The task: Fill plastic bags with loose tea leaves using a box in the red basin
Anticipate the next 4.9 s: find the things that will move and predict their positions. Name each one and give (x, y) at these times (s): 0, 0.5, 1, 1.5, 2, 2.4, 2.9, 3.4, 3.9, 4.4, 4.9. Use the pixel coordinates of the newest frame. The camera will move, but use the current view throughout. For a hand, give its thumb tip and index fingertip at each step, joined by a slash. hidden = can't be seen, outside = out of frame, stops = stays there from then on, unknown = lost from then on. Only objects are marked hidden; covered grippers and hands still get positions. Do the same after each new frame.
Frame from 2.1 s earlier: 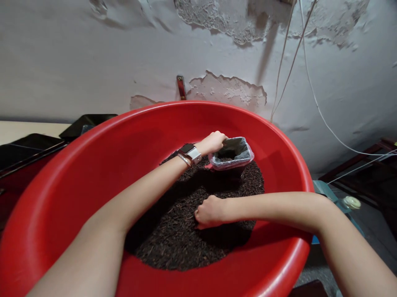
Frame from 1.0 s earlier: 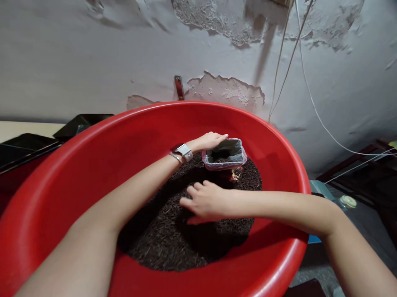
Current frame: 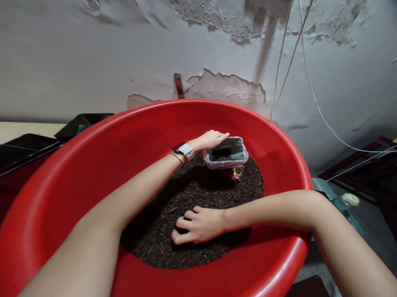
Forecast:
right hand: (185, 240)/(176, 236) (185, 214)/(193, 208) (210, 149)/(217, 150) (194, 208)/(189, 193) (199, 225)/(191, 196) (197, 223)/(195, 203) (191, 202)/(189, 188) (215, 154)/(215, 142) (194, 243)/(185, 208) (193, 242)/(193, 203) (192, 232)/(189, 211)

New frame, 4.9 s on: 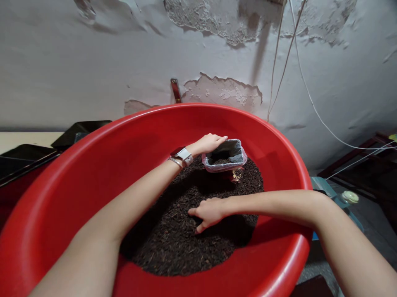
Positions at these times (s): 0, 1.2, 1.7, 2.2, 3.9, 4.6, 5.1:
box lined with a clear plastic bag: (225, 160) (224, 160) (224, 160) (225, 160) (234, 153) (225, 159) (225, 159)
right hand: (193, 238)/(190, 216) (221, 238)/(202, 204) (229, 224)/(207, 194) (215, 217)/(209, 191) (198, 163)/(196, 162) (183, 192)/(188, 174) (172, 202)/(178, 188)

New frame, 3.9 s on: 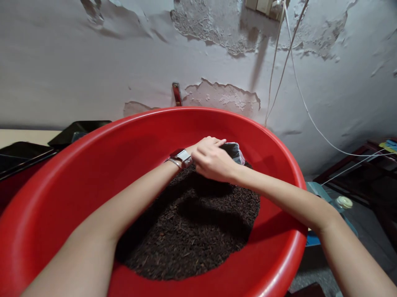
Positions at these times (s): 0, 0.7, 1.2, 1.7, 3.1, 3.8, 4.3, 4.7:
box lined with a clear plastic bag: (232, 157) (223, 162) (223, 162) (223, 162) (219, 165) (222, 162) stops
left hand: (220, 139)/(218, 152) (225, 141)/(222, 148) stops
right hand: (197, 165)/(195, 164) (180, 194)/(185, 176) (169, 204)/(175, 190) unknown

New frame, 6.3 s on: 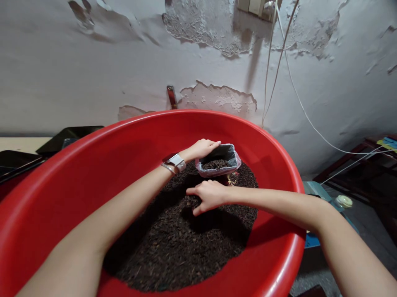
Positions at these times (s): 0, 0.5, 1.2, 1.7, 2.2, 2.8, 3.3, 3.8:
box lined with a clear plastic bag: (218, 164) (217, 165) (215, 167) (218, 164) (219, 165) (216, 164) (209, 154) (228, 167)
right hand: (192, 215)/(186, 196) (203, 161)/(203, 150) (213, 149)/(210, 145) (209, 211)/(208, 190) (207, 214)/(217, 189) (210, 213)/(218, 190) (204, 213)/(215, 191) (206, 210)/(215, 190)

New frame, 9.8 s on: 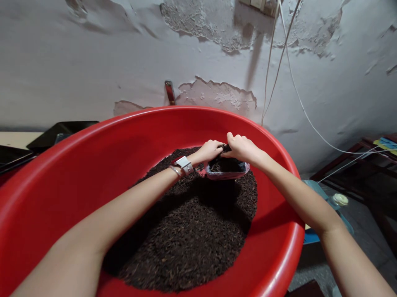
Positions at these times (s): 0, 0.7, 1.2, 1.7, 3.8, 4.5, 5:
left hand: (223, 149)/(223, 154) (226, 139)/(218, 153) (228, 138)/(225, 154) (228, 139)/(226, 154) (223, 149)/(218, 153) (225, 136)/(225, 153) (225, 136)/(228, 152)
right hand: (222, 155)/(228, 142) (226, 144)/(228, 137) (212, 220)/(206, 202) (229, 265)/(199, 219) (226, 159)/(224, 144) (225, 158)/(230, 150) (226, 157)/(228, 145)

